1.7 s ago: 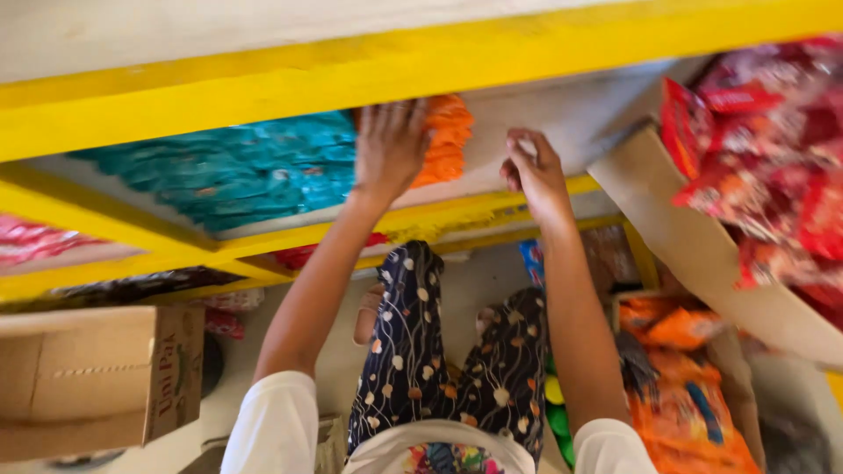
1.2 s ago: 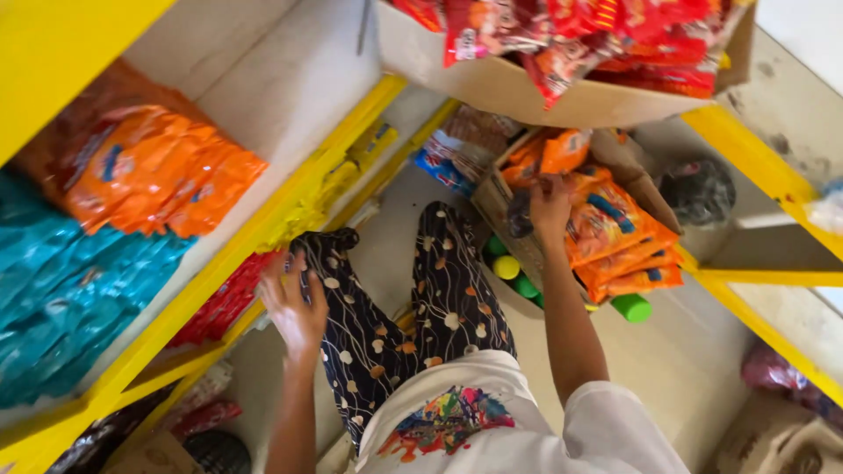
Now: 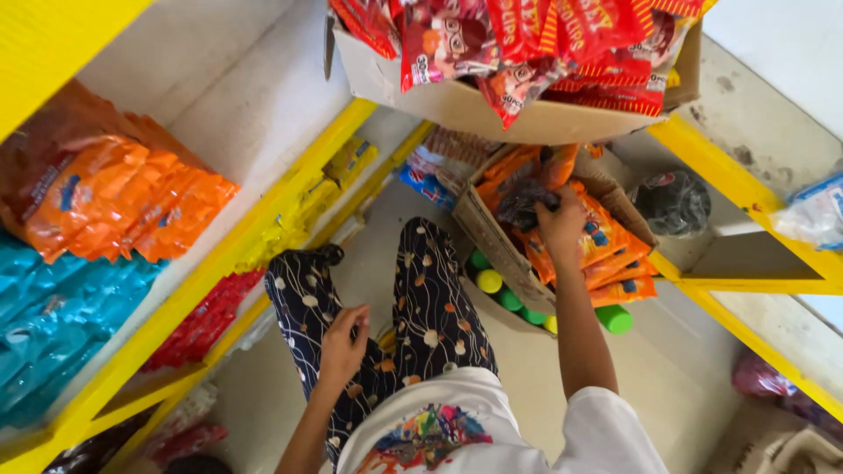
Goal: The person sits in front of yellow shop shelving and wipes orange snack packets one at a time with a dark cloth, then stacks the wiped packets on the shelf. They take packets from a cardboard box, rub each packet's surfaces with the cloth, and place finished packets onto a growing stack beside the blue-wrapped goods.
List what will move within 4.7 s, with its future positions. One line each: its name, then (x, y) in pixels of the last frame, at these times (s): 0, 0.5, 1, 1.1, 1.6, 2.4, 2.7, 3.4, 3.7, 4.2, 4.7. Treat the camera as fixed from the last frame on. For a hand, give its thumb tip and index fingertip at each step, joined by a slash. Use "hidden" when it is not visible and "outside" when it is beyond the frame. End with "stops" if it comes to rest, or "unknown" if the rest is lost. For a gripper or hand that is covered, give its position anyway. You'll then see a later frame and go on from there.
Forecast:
dark patterned cloth: (527, 200) (439, 309) (426, 279) (427, 276) (304, 319) (290, 336) (275, 345) (287, 306) (288, 336) (296, 340) (334, 284)
orange snack packet: (574, 232) (445, 256) (364, 285) (372, 284) (352, 275) (345, 291) (342, 283) (349, 307) (347, 289) (355, 316) (360, 315)
left hand: (365, 323)/(365, 308) (383, 284)/(426, 284) (321, 306)/(333, 281) (327, 305)/(335, 284) (316, 303)/(337, 278) (295, 312)/(323, 288) (297, 313)/(322, 289) (302, 312)/(330, 288) (290, 316)/(322, 290) (297, 313)/(332, 297) (311, 317)/(319, 300)
right hand: (538, 206)/(552, 193) (470, 296)/(480, 277) (475, 271)/(473, 230) (473, 259)/(470, 227) (329, 326)/(315, 296) (322, 328)/(311, 298) (300, 346)/(290, 313) (309, 291)/(304, 274) (294, 346)/(285, 333) (303, 325)/(300, 312) (343, 258)/(341, 240)

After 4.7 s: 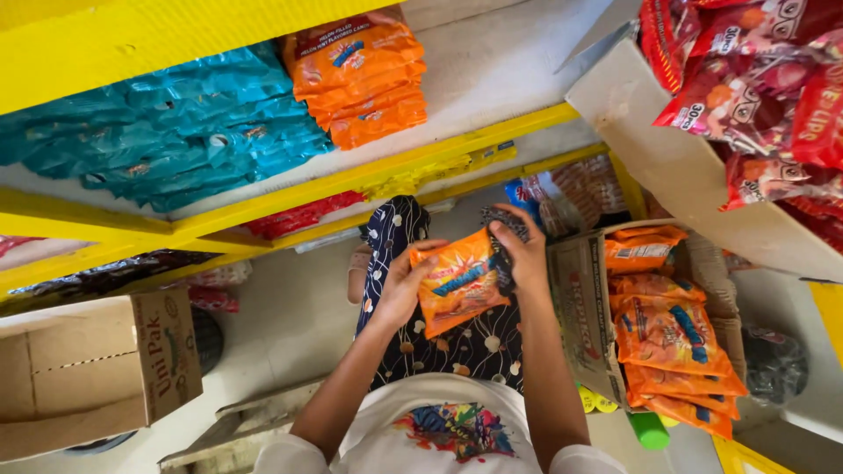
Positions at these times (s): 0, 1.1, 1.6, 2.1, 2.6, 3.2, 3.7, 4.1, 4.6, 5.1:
dark patterned cloth: (506, 240) (430, 273) (431, 261) (456, 228) (458, 239) (486, 228) (468, 234) (431, 256) (434, 254) (419, 264)
orange snack packet: (460, 280) (430, 256) (423, 259) (426, 284) (424, 292) (444, 280) (430, 287) (418, 290) (418, 285) (412, 284)
left hand: (435, 257)/(444, 247) (397, 240)/(429, 223) (389, 246)/(424, 233) (402, 256)/(437, 253) (389, 253)/(432, 254) (405, 283)/(419, 265) (391, 270)/(417, 265) (376, 257)/(419, 248) (382, 264)/(423, 253) (376, 266)/(419, 255)
right hand: (492, 224)/(496, 209) (411, 280)/(411, 265) (409, 262)/(410, 253) (444, 220)/(447, 212) (450, 240)/(449, 213) (465, 227)/(472, 205) (448, 234)/(455, 211) (416, 257)/(423, 230) (423, 254)/(424, 232) (407, 269)/(405, 249)

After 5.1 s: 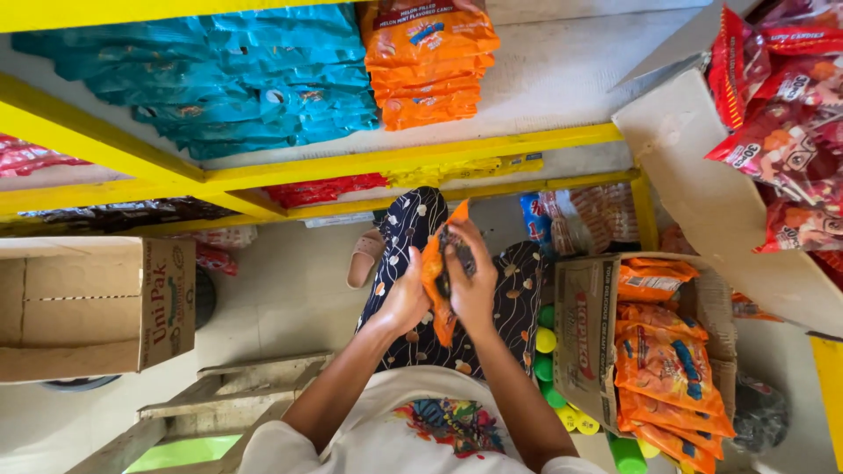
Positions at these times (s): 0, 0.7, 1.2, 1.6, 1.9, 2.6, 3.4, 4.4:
dark patterned cloth: (456, 253) (498, 255) (475, 241) (464, 270) (486, 228) (502, 242) (495, 240) (500, 229)
orange snack packet: (440, 273) (453, 296) (446, 270) (448, 240) (444, 243) (432, 228) (434, 217) (449, 251)
left hand: (409, 249)/(450, 245) (405, 243)/(448, 254) (433, 246)/(464, 249) (417, 242)/(449, 249) (417, 232)/(456, 226) (390, 233)/(430, 215) (390, 231)/(442, 214) (407, 244)/(455, 236)
right hand: (444, 256)/(445, 236) (483, 243)/(481, 224) (467, 236)/(483, 207) (436, 284)/(436, 260) (487, 225)/(494, 204) (504, 241)/(513, 226) (476, 255)/(491, 231) (498, 230)/(506, 198)

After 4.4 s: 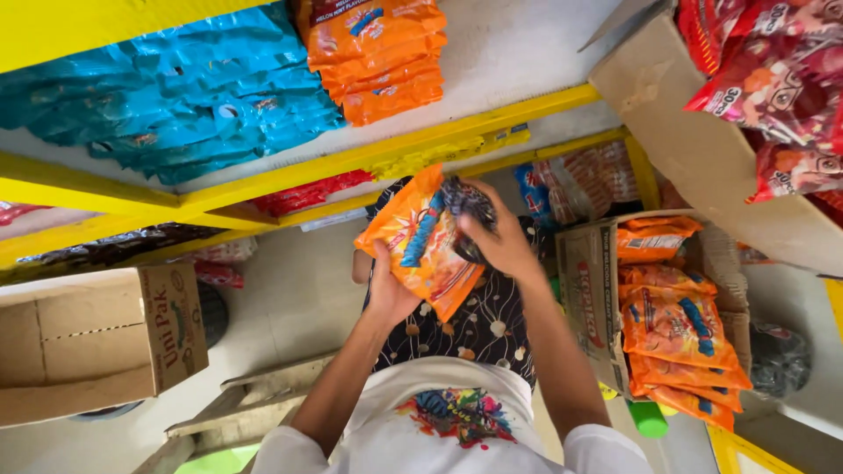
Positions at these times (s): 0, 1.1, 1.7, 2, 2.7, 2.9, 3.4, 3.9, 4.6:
dark patterned cloth: (468, 213) (471, 224) (466, 219) (474, 205) (418, 211) (406, 245) (399, 245) (417, 205) (395, 246)
orange snack packet: (421, 242) (407, 213) (404, 225) (414, 236) (402, 243) (398, 215) (394, 221) (402, 250) (389, 229)
left hand: (376, 241)/(427, 225) (362, 240)/(410, 215) (365, 241)/(405, 219) (366, 244)/(415, 222) (369, 250)/(416, 225) (360, 249)/(413, 227) (355, 256)/(403, 222) (356, 247)/(407, 231) (345, 233)/(394, 218)
right hand: (465, 215)/(471, 180) (456, 229)/(490, 185) (478, 203)/(481, 175) (475, 208)/(505, 170) (415, 228)/(409, 201) (390, 272)/(382, 253) (383, 264)/(378, 245) (415, 217)/(416, 197) (393, 259)/(390, 239)

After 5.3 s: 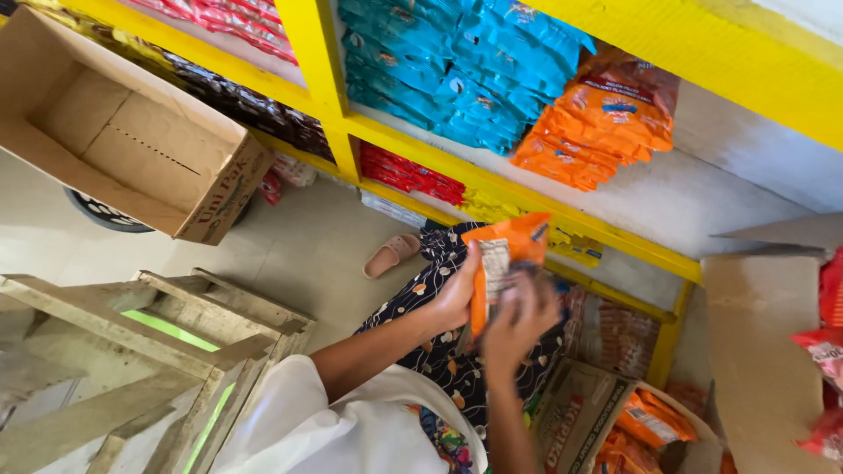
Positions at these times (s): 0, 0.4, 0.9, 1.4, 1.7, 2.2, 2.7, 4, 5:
dark patterned cloth: (519, 290) (552, 292) (600, 293) (503, 310) (534, 311) (619, 305) (573, 297) (628, 348) (707, 453)
orange snack packet: (502, 267) (507, 282) (530, 271) (493, 222) (508, 241) (499, 298) (497, 310) (503, 310) (513, 314)
left hand: (469, 243)/(512, 259) (474, 246)/(513, 260) (517, 293)/(524, 280) (497, 255)/(502, 247) (505, 283)/(508, 274) (482, 304)/(496, 304) (481, 287)/(502, 305) (484, 283)/(504, 295) (506, 295)/(517, 306)
right hand: (512, 292)/(522, 276) (562, 279)/(557, 265) (598, 288)/(604, 280) (504, 311)/(518, 297) (552, 308)/(553, 298) (606, 301)/(629, 286) (534, 296)/(544, 278) (595, 333)/(612, 326) (592, 383)/(625, 376)

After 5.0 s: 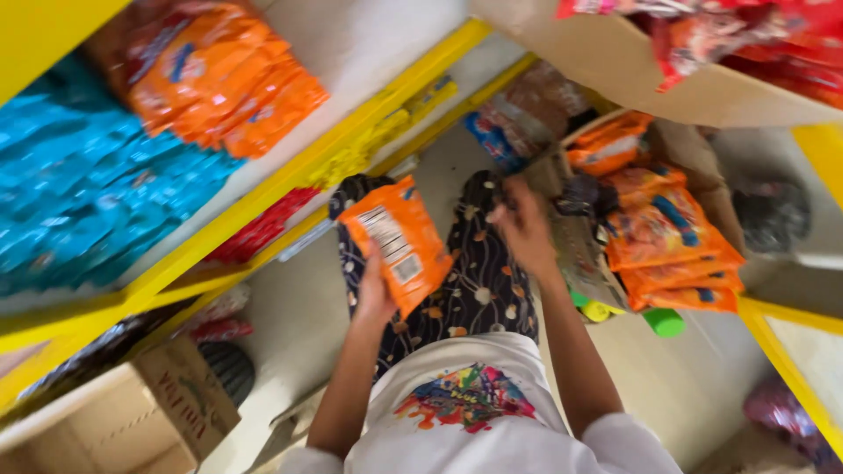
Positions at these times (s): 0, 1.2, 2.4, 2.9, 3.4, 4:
orange snack packet: (396, 245) (416, 230) (426, 265) (428, 265) (426, 272) (416, 275)
left hand: (370, 245)/(397, 232) (399, 244)/(384, 218) (411, 261)/(412, 252) (401, 251)/(401, 247) (410, 255)/(402, 249) (381, 249)/(387, 257)
right hand: (496, 221)/(512, 186) (456, 253)/(455, 228) (437, 265)/(433, 244) (441, 258)/(437, 240) (440, 268)/(437, 246) (444, 253)/(437, 247)

